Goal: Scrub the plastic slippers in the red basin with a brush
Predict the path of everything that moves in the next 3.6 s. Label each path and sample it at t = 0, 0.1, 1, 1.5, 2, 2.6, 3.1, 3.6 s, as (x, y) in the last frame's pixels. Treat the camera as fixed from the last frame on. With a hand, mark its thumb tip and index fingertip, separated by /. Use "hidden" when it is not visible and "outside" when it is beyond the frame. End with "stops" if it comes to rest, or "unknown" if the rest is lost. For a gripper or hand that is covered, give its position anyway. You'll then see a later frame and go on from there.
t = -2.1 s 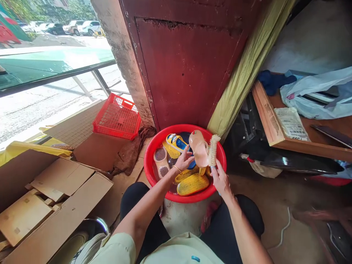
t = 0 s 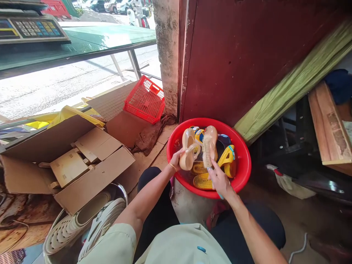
scrubbing brush: (208, 155) (197, 173) (201, 161) (207, 171) (198, 153) (220, 146) (207, 149) (244, 154)
beige plastic slipper: (188, 149) (186, 147) (191, 151) (194, 153) (190, 157) (193, 157) (196, 154) (191, 148)
right hand: (210, 171)/(210, 161) (205, 183)/(203, 172) (202, 170)/(200, 161) (213, 187)/(209, 173) (206, 170)/(206, 158) (215, 165)/(219, 154) (217, 165)/(216, 154) (242, 171)/(245, 163)

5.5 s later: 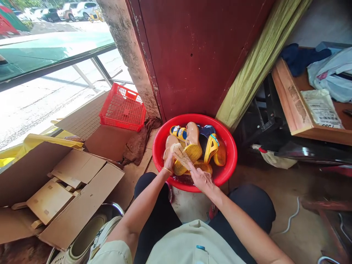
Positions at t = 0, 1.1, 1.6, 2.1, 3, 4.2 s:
scrubbing brush: (183, 158) (178, 159) (186, 144) (192, 142) (195, 141) (182, 158)
yellow cartoon slipper: (189, 156) (189, 156) (189, 156) (181, 162) (178, 153) (173, 146)
right hand: (195, 168)/(193, 157) (189, 171)/(186, 159) (194, 162)/(194, 150) (197, 162)/(196, 153) (199, 157)/(199, 148) (184, 165)/(181, 159)

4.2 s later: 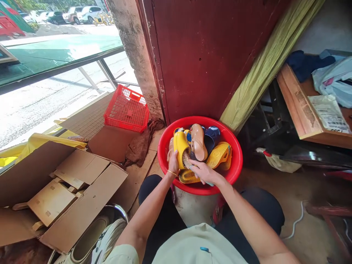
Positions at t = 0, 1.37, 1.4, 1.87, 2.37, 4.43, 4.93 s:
scrubbing brush: (188, 161) (206, 162) (206, 163) (212, 157) (218, 144) (195, 159) (193, 172)
yellow cartoon slipper: (181, 149) (199, 152) stops
yellow and blue child's sandal: (189, 176) (205, 172) (204, 172) (206, 168) (195, 147) (189, 153) hidden
left hand: (177, 150)/(181, 149) (200, 185)/(200, 165) (199, 185)/(199, 164) (196, 180)/(199, 160) (194, 163)/(187, 146) (185, 152)/(193, 154) unknown
right hand: (191, 168)/(187, 162) (217, 175)/(213, 167) (217, 175)/(213, 167) (221, 169)/(217, 161) (221, 162)/(221, 154) (198, 166)/(194, 161) (202, 183)/(195, 173)

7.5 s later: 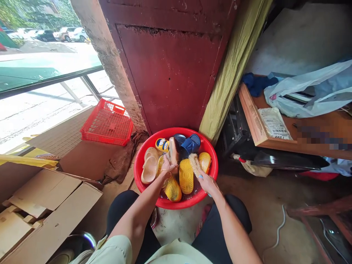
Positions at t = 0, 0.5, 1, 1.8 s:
scrubbing brush: (196, 166) (201, 165) (197, 154) (192, 153)
beige plastic slipper: (173, 153) (169, 165) (171, 180) (171, 180)
navy blue slipper: (191, 144) (191, 144) (191, 144) (185, 150)
left hand: (179, 166)/(166, 156) (170, 173)/(168, 167) (184, 154)/(183, 142) (182, 160)/(182, 160)
right hand: (201, 178)/(198, 170) (205, 179)/(205, 169) (202, 165)/(200, 158) (197, 166)/(194, 159)

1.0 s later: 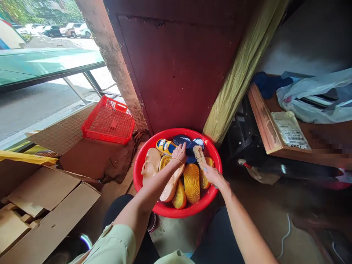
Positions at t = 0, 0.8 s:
left hand: (186, 157)/(186, 145) (184, 162)/(183, 162)

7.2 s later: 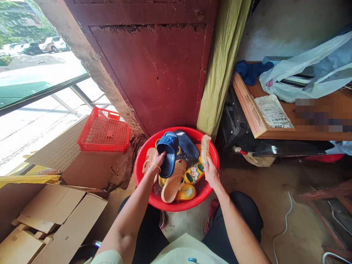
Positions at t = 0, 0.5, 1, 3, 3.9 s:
scrubbing brush: (205, 149) (210, 154) (213, 153) (181, 161) (181, 158)
yellow cartoon slipper: (194, 173) (197, 175) (199, 178) hidden (179, 167)
navy blue slipper: (167, 153) (163, 160) stops
right hand: (206, 164)/(207, 157) (212, 166)/(213, 160) (216, 166)/(215, 159) (189, 180)/(186, 169) (186, 178)/(184, 167)

